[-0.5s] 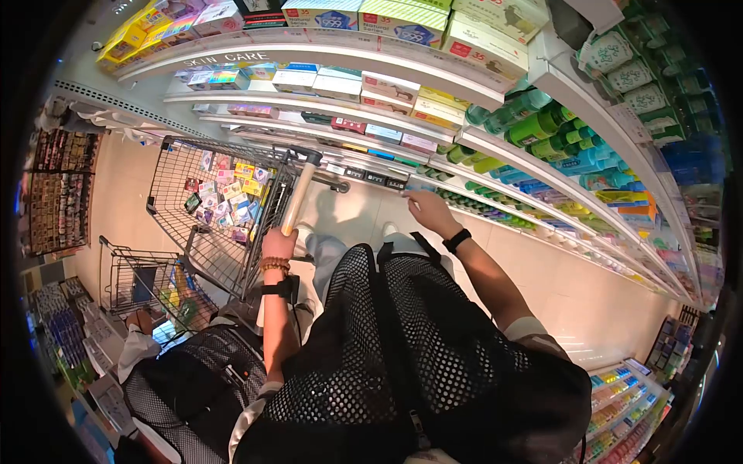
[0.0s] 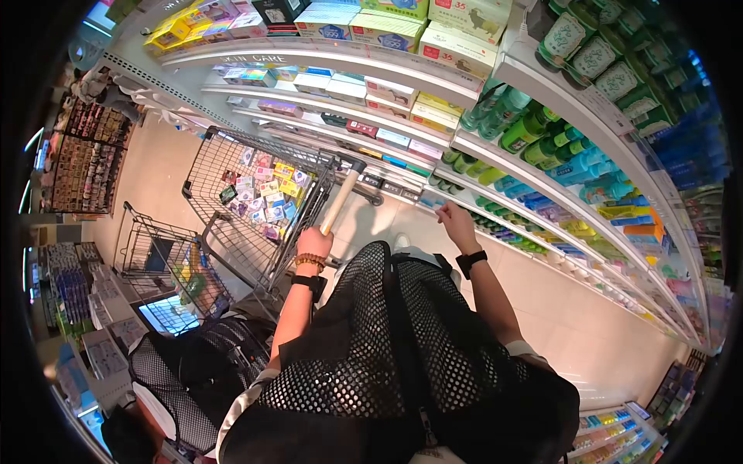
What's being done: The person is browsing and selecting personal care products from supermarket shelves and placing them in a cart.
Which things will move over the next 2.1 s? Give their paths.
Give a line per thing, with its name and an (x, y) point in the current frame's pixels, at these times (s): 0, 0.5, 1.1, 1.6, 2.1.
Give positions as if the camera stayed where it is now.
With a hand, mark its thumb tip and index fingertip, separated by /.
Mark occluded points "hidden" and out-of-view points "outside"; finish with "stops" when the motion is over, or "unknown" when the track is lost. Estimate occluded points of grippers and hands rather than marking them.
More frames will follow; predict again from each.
wire shopping cart: (265, 203) (275, 209) (258, 204) (254, 215) (250, 209)
white and pink soap box: (391, 90) (392, 92) (359, 138) (286, 248) (290, 250)
left hand: (333, 232)/(324, 233) (356, 244)/(348, 241) (342, 240)/(324, 208) (273, 236)/(273, 235) (282, 235)/(288, 240)
right hand: (437, 209)/(439, 211) (395, 111)/(398, 88) (351, 161)/(347, 142) (336, 220)/(342, 217) (332, 242)/(339, 245)

